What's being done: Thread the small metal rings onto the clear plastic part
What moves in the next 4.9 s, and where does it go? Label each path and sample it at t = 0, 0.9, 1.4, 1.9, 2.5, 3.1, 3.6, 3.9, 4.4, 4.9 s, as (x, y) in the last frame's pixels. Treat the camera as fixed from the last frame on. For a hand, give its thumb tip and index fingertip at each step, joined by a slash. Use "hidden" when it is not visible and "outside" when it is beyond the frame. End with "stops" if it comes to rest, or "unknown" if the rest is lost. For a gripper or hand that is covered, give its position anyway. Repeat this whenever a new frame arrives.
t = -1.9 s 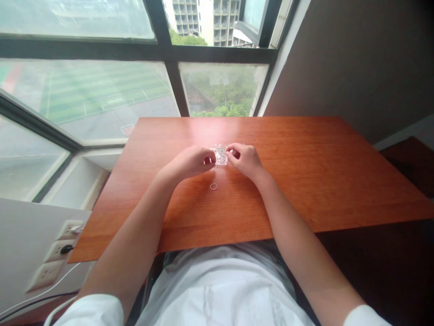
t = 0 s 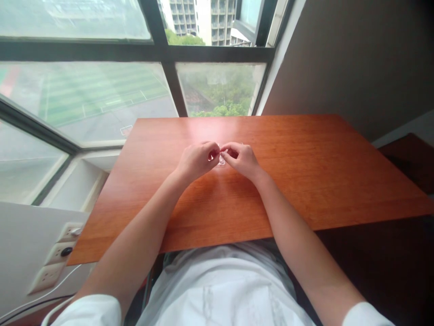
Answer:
clear plastic box base: (218, 158) (218, 158) (216, 156) (215, 155) (215, 156) (217, 157) (219, 159) (220, 159) (221, 152) (248, 137)
clear plastic box lid: hidden (234, 152) (233, 151) (217, 152) (215, 152) (219, 154) (220, 156) (220, 156) (221, 148) (247, 134)
bunch of small colored rings: (217, 157) (217, 157) (216, 156) (215, 155) hidden hidden hidden hidden (221, 152) (248, 138)
left hand: (217, 156)/(217, 157) (209, 149)/(205, 139) (214, 166)/(211, 146) (214, 164)/(210, 141) (214, 165)/(211, 143) (218, 168)/(219, 145) (219, 169)/(219, 149) (219, 169)/(220, 151) (215, 159)/(215, 145) (214, 159)/(216, 152)
right hand: (221, 154)/(220, 154) (240, 148)/(238, 147) (241, 152)/(240, 149) (221, 156)/(217, 148) (223, 159)/(216, 156) (219, 164)/(215, 152) (219, 167)/(214, 155) (219, 167)/(214, 155) (221, 161)/(223, 147) (243, 145)/(250, 139)

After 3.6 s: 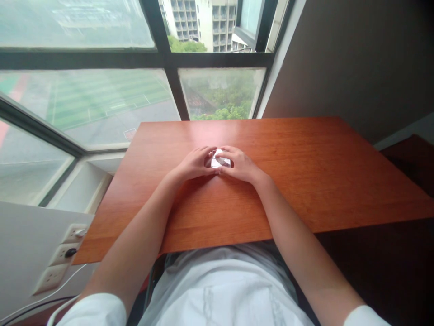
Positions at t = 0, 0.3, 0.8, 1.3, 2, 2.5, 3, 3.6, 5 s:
clear plastic box base: (220, 161) (221, 161) (222, 154) (248, 139) (251, 144) stops
clear plastic box lid: (220, 158) (221, 158) (222, 151) (247, 136) (251, 141) stops
bunch of small colored rings: hidden hidden (222, 154) (248, 140) (251, 144) stops
left hand: (220, 171)/(220, 151) (220, 171)/(221, 154) (216, 162)/(216, 147) (215, 161)/(217, 155) (215, 162)/(217, 152) (219, 168)/(219, 168) stops
right hand: (220, 169)/(215, 157) (220, 169)/(215, 158) (222, 163)/(224, 149) (243, 147)/(250, 141) (227, 153)/(224, 150) (219, 163)/(218, 167) (219, 162)/(217, 166) stops

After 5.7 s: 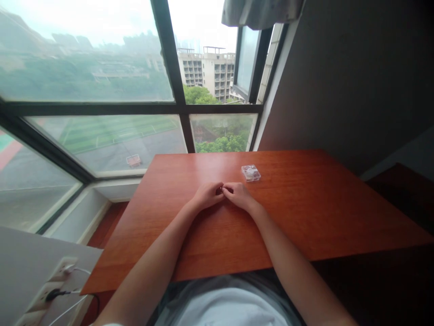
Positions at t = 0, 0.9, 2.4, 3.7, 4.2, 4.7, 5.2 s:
clear plastic box base: (251, 174) (251, 174) (251, 174) (227, 177) (225, 181) stops
clear plastic box lid: (251, 171) (251, 171) (251, 171) (227, 174) (226, 178) stops
bunch of small colored rings: (251, 174) (251, 174) (251, 174) hidden (225, 181) stops
left hand: (224, 193)/(221, 194) (224, 193)/(221, 194) (223, 193)/(222, 193) (219, 187)/(221, 177) (221, 190)/(222, 176) (221, 189)/(224, 174) (223, 190)/(223, 172)
right hand: (223, 189)/(220, 192) (223, 189)/(220, 192) (222, 189)/(219, 192) (226, 183)/(232, 183) (223, 187)/(229, 183) (222, 186)/(226, 178) (222, 186)/(226, 178)

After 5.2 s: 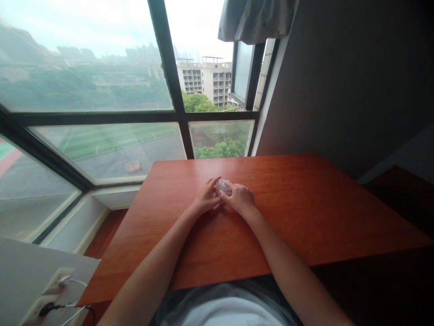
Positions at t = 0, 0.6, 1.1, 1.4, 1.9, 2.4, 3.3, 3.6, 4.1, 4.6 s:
clear plastic box base: (223, 189) (223, 188) (224, 190) (224, 189) (219, 187) (219, 187) (174, 179) (174, 182) (182, 186) (186, 176)
clear plastic box lid: (224, 187) (231, 182) (243, 183) (239, 185) (232, 185) stops
bunch of small colored rings: (223, 189) (223, 189) (223, 190) (223, 189) (220, 188) (220, 188) (177, 180) (182, 184) (192, 191) (191, 191)
left hand: (223, 196)/(222, 178) (223, 199)/(220, 176) (223, 199)/(221, 179) (222, 198)/(222, 179) (220, 195)/(219, 180) (220, 195)/(218, 180) (179, 184)/(174, 168) (174, 186)/(177, 170) (183, 192)/(191, 174) (189, 182)/(192, 161)
right hand: (221, 192)/(225, 184) (232, 184)/(233, 179) (242, 188)/(246, 180) (237, 187)/(243, 182) (236, 188)/(236, 184) (236, 187)/(235, 181) (231, 190)/(232, 182) stops

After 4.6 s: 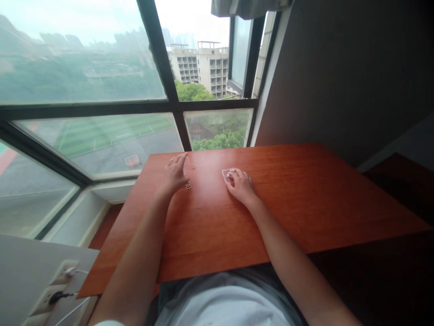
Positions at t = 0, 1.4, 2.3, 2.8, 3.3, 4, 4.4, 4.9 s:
clear plastic box base: (182, 168) (184, 168) (197, 166) stops
clear plastic box lid: (229, 175) (229, 175) (218, 173) (211, 173) stops
left hand: (185, 174)/(187, 153) (185, 174)/(193, 162) (191, 169)/(188, 160) (223, 192)/(228, 189) (222, 192)/(225, 192) stops

